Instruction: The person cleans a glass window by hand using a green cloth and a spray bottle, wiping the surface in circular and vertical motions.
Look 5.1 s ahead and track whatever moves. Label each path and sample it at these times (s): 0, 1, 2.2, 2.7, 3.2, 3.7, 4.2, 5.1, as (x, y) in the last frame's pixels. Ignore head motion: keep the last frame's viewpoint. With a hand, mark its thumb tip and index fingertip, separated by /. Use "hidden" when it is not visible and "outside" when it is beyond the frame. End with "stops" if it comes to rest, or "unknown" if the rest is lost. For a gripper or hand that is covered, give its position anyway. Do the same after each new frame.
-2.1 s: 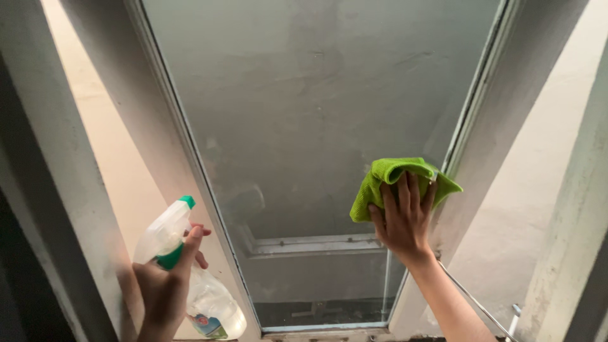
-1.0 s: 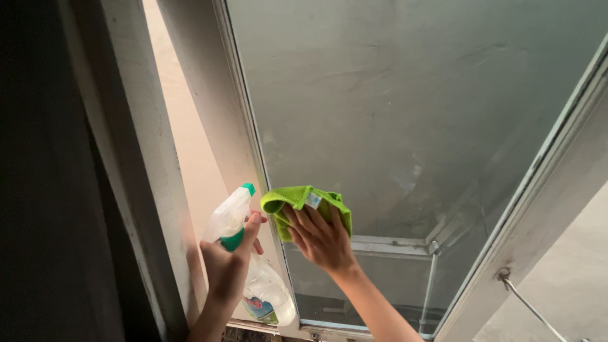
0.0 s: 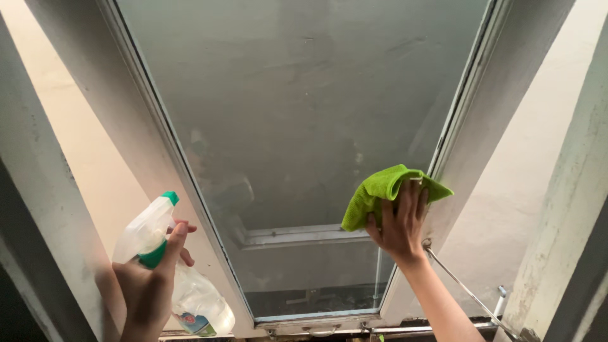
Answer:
green microfiber cloth: (391, 193) (248, 238) (377, 233) (258, 252) (274, 253) (386, 240) (387, 183) (330, 158)
clear spray bottle with green nozzle: (173, 272) (174, 286) (175, 277) (185, 286) (177, 286) (173, 279) (197, 285) (219, 331)
left hand: (182, 227)/(184, 224) (182, 237)/(185, 232) (190, 232)/(190, 227) (196, 239)/(199, 235) (190, 240)/(193, 235) (189, 232)/(192, 231) (207, 247)/(205, 240) (216, 287)/(215, 285)
right hand: (369, 214)/(384, 192) (240, 262)/(238, 246) (361, 245)/(363, 228) (256, 275)/(255, 265) (274, 278)/(274, 264) (367, 252)/(369, 236) (354, 211)/(375, 183) (290, 192)/(305, 161)

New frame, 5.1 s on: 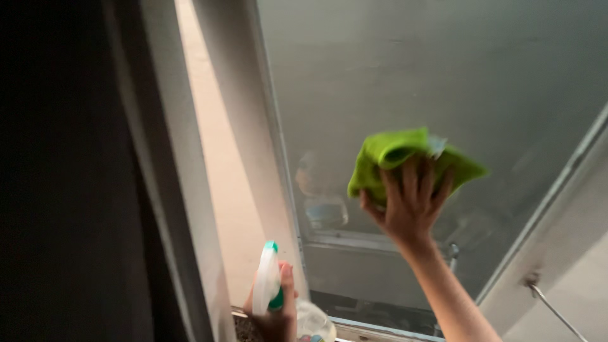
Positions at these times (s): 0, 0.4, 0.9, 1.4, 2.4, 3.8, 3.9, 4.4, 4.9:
green microfiber cloth: (409, 165) (412, 145) (409, 143) (407, 144) (269, 174) (278, 232) (278, 218) (279, 234) (280, 186)
clear spray bottle with green nozzle: (287, 308) (271, 265) (267, 266) (280, 303) (269, 309) stops
left hand: (288, 267)/(286, 266) (269, 226)/(272, 229) (263, 230)/(268, 230) (278, 269)/(280, 272) (279, 281)/(279, 281) (282, 288)/(281, 285) stops
right hand: (362, 194)/(383, 166) (365, 172)/(386, 142) (364, 171)/(383, 141) (367, 174)/(383, 150) (265, 198)/(255, 184) (277, 245)/(256, 234) (276, 232)/(255, 224) (281, 245)/(255, 236) (288, 196)/(260, 199)

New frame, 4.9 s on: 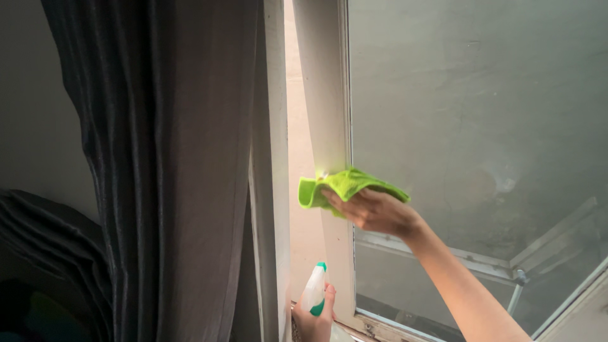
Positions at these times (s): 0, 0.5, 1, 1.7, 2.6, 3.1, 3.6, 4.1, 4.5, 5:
green microfiber cloth: (348, 189) (346, 242) (339, 178) (338, 180) (405, 128) (378, 91) (341, 143) (336, 84) (344, 190) (454, 173)
clear spray bottle with green nozzle: (317, 309) (322, 314) (321, 310) (324, 308) (333, 311) (333, 312) (328, 310) (334, 307) (334, 307) (367, 279)
left hand: (331, 289)/(330, 287) (336, 295)/(335, 293) (337, 292)/(334, 291) (340, 295)/(337, 294) (346, 307)/(339, 298) (350, 308)/(338, 289) (347, 307)/(337, 293) (349, 302)/(342, 293) (351, 299)/(345, 293) (376, 243)/(377, 240)
right hand: (354, 200)/(327, 199) (350, 251)/(325, 239) (355, 183)/(343, 182) (342, 189)/(323, 174) (385, 156)/(368, 137) (357, 121)/(351, 94) (328, 152)/(307, 147) (320, 95)/(298, 91) (339, 206)/(320, 195) (418, 187)/(408, 165)

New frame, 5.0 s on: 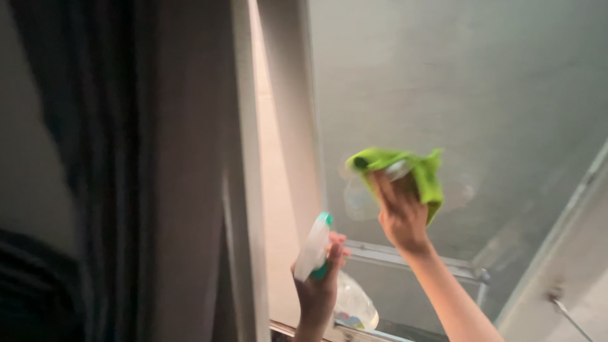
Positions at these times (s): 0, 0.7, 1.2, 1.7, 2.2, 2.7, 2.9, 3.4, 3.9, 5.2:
green microfiber cloth: (404, 178) (428, 185) (411, 193) (386, 274) (406, 325) (420, 331) (439, 341) (429, 331) stops
clear spray bottle with green nozzle: (333, 277) (410, 228) (461, 254) outside outside outside outside (472, 340) (475, 341) outside
left hand: (339, 244)/(341, 241) (429, 189)/(421, 173) (412, 212)/(409, 187) (399, 273)/(388, 255) (390, 311)/(402, 301) (341, 297)/(360, 289) (411, 334)/(416, 316) (416, 329)/(426, 311) outside/(433, 316) (409, 322)/(406, 309)
right hand: (375, 191)/(365, 172) (403, 241)/(416, 169) (450, 247)/(472, 198) (463, 311)/(475, 300) (437, 341)/(462, 321) (472, 341)/(490, 325) (466, 330)/(482, 321) (440, 314)/(451, 299) (451, 316)/(458, 304) (464, 314)/(473, 305)

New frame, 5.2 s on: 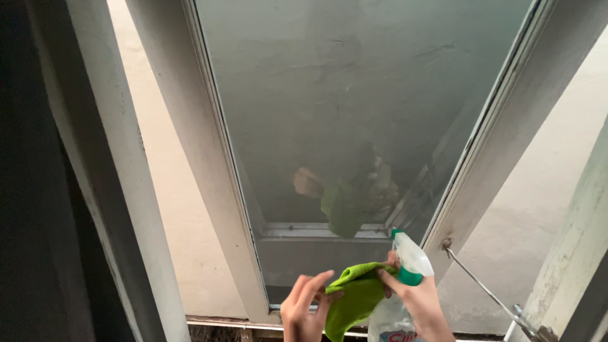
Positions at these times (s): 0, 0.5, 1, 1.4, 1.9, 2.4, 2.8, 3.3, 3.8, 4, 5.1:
green microfiber cloth: (355, 294) (362, 303) (354, 288) (357, 286) (329, 261) (306, 163) (303, 168) (299, 169) (297, 172) (354, 197) (487, 186)
clear spray bottle with green nozzle: (402, 293) (403, 297) (404, 292) (402, 295) (441, 282) (500, 254) (496, 257) (492, 276) (511, 258) (513, 282) (536, 306)
left hand: (334, 292)/(329, 280) (340, 294)/(338, 281) (348, 296)/(337, 284) (384, 312)/(362, 282) (352, 268)/(304, 267) (345, 195)/(315, 153) (347, 203)/(323, 159) (332, 188)/(322, 156) (333, 190)/(319, 160) (391, 218)/(378, 199) (476, 212)/(513, 192)
right hand: (379, 272)/(386, 262) (377, 283)/(382, 271) (375, 277)/(383, 269) (366, 281)/(372, 270) (417, 239)/(411, 213) (514, 193)/(498, 197) (510, 198)/(495, 200) (499, 218)/(486, 218) (517, 194)/(507, 189) (516, 226)/(495, 227) (517, 271)/(503, 277)

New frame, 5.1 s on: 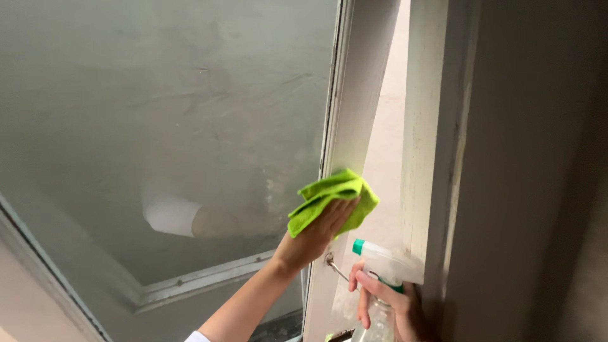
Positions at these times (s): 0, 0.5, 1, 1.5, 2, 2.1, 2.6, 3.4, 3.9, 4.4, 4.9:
green microfiber cloth: (334, 200) (335, 209) (335, 222) (328, 245) (333, 90) (329, 51) (352, 106) (340, 176) (342, 168) (325, 190) (358, 153)
left hand: (333, 225)/(352, 201) (321, 222)/(353, 209) (316, 233)/(343, 222) (318, 256)/(347, 243) (348, 119)/(368, 96) (333, 83)/(362, 53) (350, 139)/(380, 112) (344, 201)/(374, 185) (351, 186)/(358, 176) (368, 184)/(374, 171) (341, 130)/(346, 99)
right hand: (363, 274)/(357, 282) (363, 273)/(355, 276) (363, 274)/(354, 278) (362, 273)/(354, 273) (361, 269)/(354, 269) (361, 266)/(354, 266) (359, 269)/(355, 270) (358, 276)/(356, 274) stops

